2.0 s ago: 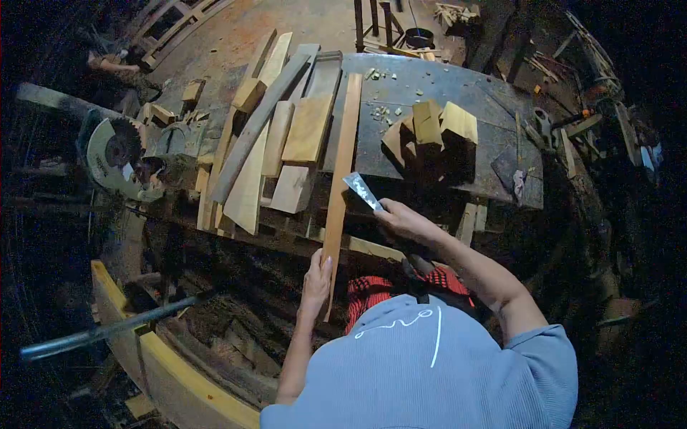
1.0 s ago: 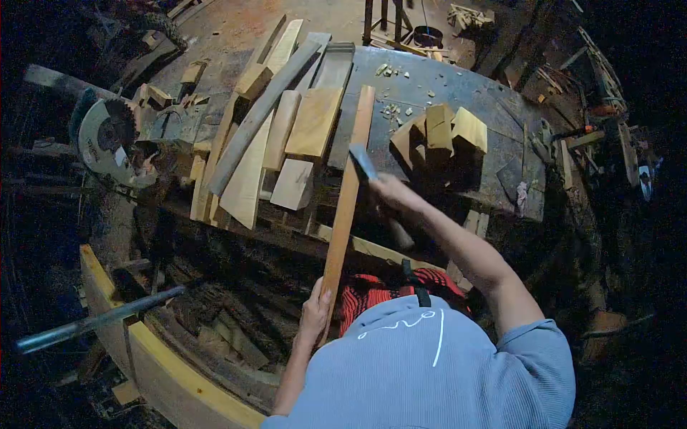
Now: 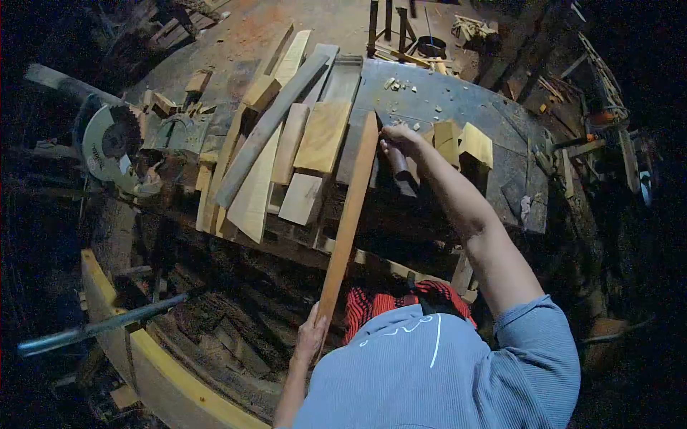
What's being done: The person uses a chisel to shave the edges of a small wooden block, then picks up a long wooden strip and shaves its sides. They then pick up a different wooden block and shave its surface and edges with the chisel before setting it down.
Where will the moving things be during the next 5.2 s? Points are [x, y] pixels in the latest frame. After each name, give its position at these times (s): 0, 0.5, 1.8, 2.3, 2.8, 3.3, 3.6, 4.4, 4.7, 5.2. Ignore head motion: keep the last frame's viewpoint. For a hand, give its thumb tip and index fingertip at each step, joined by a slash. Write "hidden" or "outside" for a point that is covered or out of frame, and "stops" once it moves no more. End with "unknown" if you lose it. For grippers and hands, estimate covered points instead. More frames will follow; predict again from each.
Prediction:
wide metal chisel: [389, 142] [398, 198] [399, 234] [396, 225] [392, 229] [393, 198] [387, 215] [383, 203] [384, 197] [384, 208]
long reddish-brown wooden strip: [348, 227] [356, 209] [371, 190] [371, 191] [367, 200] [369, 209] [362, 213] [357, 217] stops
left hand: [324, 316]/[316, 304] [337, 285]/[336, 275] [364, 242]/[364, 233] [364, 244]/[363, 236] [359, 255]/[357, 247] [360, 269]/[358, 260] [351, 278]/[350, 267] [347, 284]/[346, 273] [348, 288]/[344, 276] [347, 293]/[346, 281]
right hand: [379, 133]/[378, 137] [398, 207]/[398, 216] [401, 247]/[397, 253] [396, 237]/[393, 244] [392, 237]/[391, 242] [392, 212]/[390, 222] [387, 224]/[386, 231] [382, 214]/[380, 220] [383, 209]/[383, 213] [384, 217]/[386, 220]

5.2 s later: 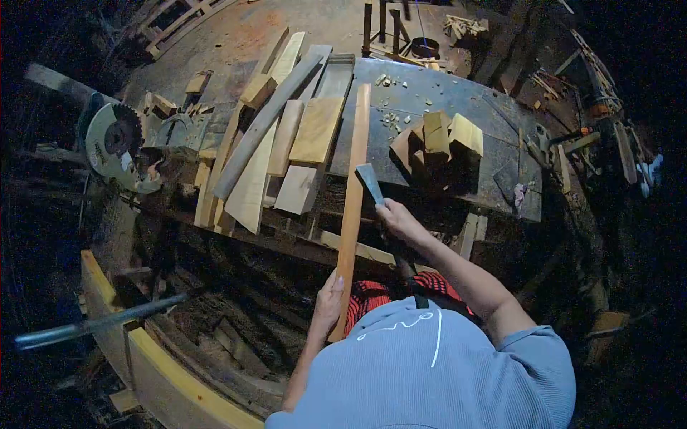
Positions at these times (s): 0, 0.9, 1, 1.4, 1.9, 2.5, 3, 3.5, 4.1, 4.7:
wide metal chisel: [377, 195] [383, 154] [377, 164] [378, 145] [375, 138] [382, 138] [384, 169] [357, 209] [354, 261] [354, 248]
long reddish-brown wooden strip: [352, 208] [351, 218] [350, 218] [346, 223] [341, 224] [334, 214] [335, 139] [355, 137] [358, 138] [360, 133]
left hand: [342, 278]/[341, 267] [332, 303]/[332, 292] [329, 305]/[330, 293] [325, 308]/[324, 298] [320, 307]/[319, 296] [302, 304]/[304, 294] [315, 181]/[327, 203] [338, 171]/[359, 171] [354, 173]/[372, 170] [354, 173]/[373, 170]
right hand: [377, 203]/[379, 208] [379, 160]/[379, 171] [375, 170]/[379, 176] [374, 151]/[375, 159] [373, 135]/[370, 143] [380, 138]/[376, 144] [382, 177]/[378, 177] [357, 241]/[366, 212] [364, 294]/[364, 261] [361, 278]/[365, 249]

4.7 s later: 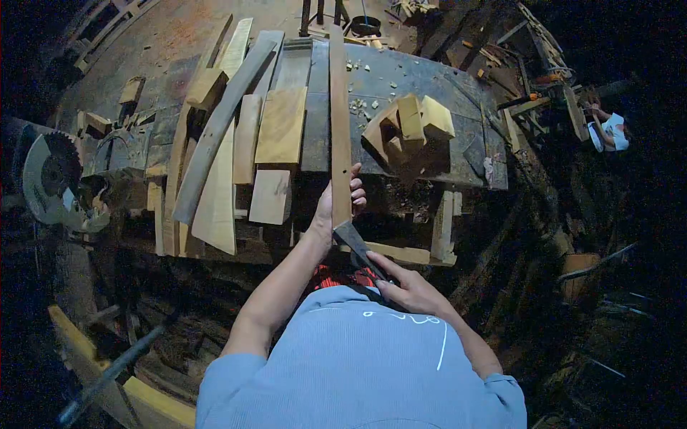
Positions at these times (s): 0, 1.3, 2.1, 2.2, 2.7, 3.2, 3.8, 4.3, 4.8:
wide metal chisel: [363, 255] [351, 207] [377, 268] [376, 269] [376, 268] [378, 247] [372, 227] [360, 219] [357, 223]
long reddish-brown wooden strip: [340, 127] [338, 128] [343, 133] [343, 132] [343, 132] [349, 136] [346, 144] [335, 146] [336, 149]
left hand: [338, 171]/[359, 166] [331, 174]/[350, 172] [328, 170]/[353, 171] [329, 171]/[353, 171] [330, 169]/[350, 175] [338, 170]/[359, 181] [334, 186]/[354, 190] [325, 190]/[347, 193] [323, 195]/[343, 198]
right hand: [380, 286]/[373, 254] [358, 229]/[357, 200] [387, 298]/[386, 264] [387, 300]/[385, 269] [386, 298]/[385, 265] [384, 279]/[384, 249] [378, 255]/[376, 225] [368, 243]/[364, 215] [363, 245]/[362, 217]

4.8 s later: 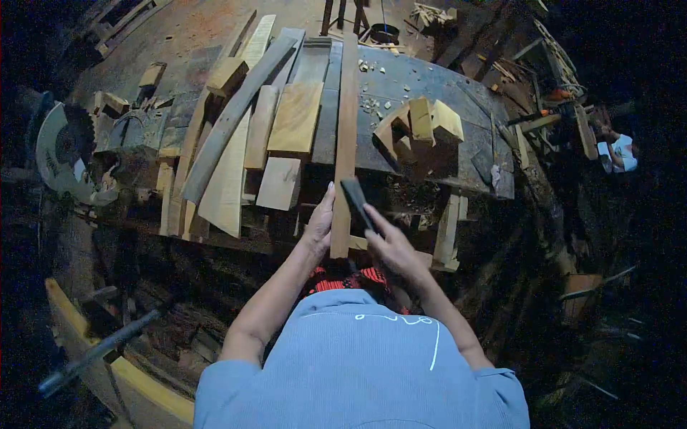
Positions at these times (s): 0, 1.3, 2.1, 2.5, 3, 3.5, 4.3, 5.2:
wide metal chisel: [363, 212] [346, 204] [346, 191] [342, 197] [355, 178] [365, 174] [359, 158] [357, 131]
long reddish-brown wooden strip: [347, 139] [336, 148] [327, 155] [328, 161] [332, 169] [337, 175] [338, 179] [325, 194]
left hand: [331, 183]/[351, 188] [318, 198]/[334, 206] [309, 212]/[324, 211] [311, 224]/[319, 223] [317, 237]/[325, 235] [326, 253]/[326, 246] [326, 270]/[320, 262] [312, 291]/[308, 284]
right hand: [367, 235]/[368, 208] [352, 226]/[350, 198] [348, 208]/[350, 183] [345, 217]/[347, 192] [357, 195]/[357, 170] [368, 193]/[366, 165] [363, 169]/[356, 145] [358, 135]/[357, 118]

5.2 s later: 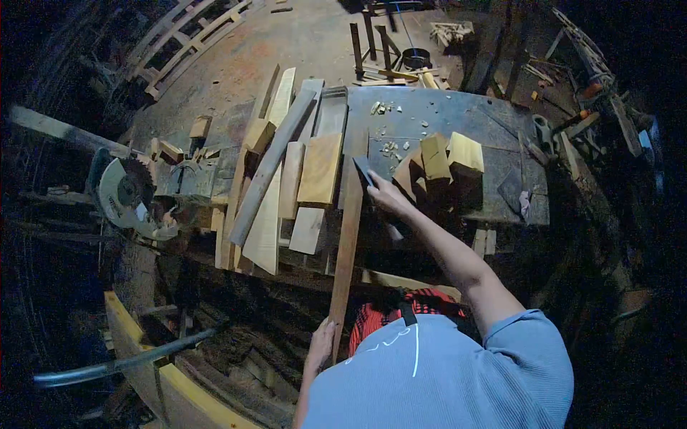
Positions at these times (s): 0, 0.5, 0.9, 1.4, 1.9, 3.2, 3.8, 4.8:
wide metal chisel: [369, 180] [369, 180] [367, 161] [371, 151] [383, 238] [369, 196] [375, 153] [534, 286]
long reddish-brown wooden strip: [348, 238] [348, 239] [348, 238] [345, 240] [350, 243] [345, 250] [348, 246] [503, 181]
left hand: [330, 323]/[332, 317] [332, 325]/[331, 320] [333, 326]/[333, 321] [329, 327]/[328, 322] [337, 321]/[342, 320] [342, 332]/[341, 327] [339, 339]/[337, 334] [488, 216]/[485, 211]
right hand: [368, 185]/[370, 167] [366, 187]/[368, 170] [365, 166]/[364, 150] [372, 157]/[371, 143] [391, 255]/[386, 227] [368, 205]/[368, 185] [371, 156]/[374, 143] [523, 297]/[541, 280]

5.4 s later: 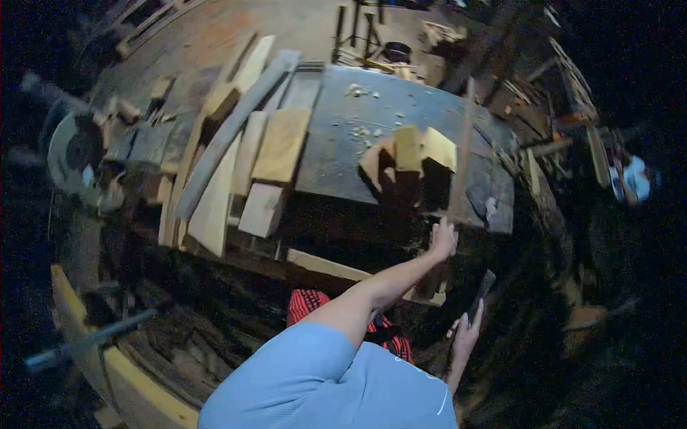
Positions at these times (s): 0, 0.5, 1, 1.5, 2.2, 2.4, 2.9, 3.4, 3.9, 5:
wide metal chisel: [476, 306] [435, 247] [374, 231] [383, 225] [329, 236] [331, 221] [336, 201] [345, 174] [354, 235] [334, 241]
flat yellowish wooden block: [281, 145] [281, 145] [282, 149] [295, 155] [317, 180] [318, 178] [318, 185] [318, 198] [320, 175] [314, 174]
left hand: [451, 225]/[447, 221] [353, 186]/[358, 187] [284, 176]/[304, 174] [301, 178]/[304, 185] [308, 230]/[306, 227] [317, 225]/[310, 230] [324, 222]/[312, 238] [320, 240]/[315, 245] [319, 226]/[311, 195] [315, 225]/[304, 197]
right hand: [462, 314]/[480, 299] [429, 264]/[440, 240] [376, 253]/[378, 222] [385, 246]/[388, 217] [339, 251]/[331, 219] [337, 238]/[332, 212] [339, 215]/[335, 194] [342, 173]/[340, 161] [368, 261]/[359, 227] [350, 269]/[343, 233]

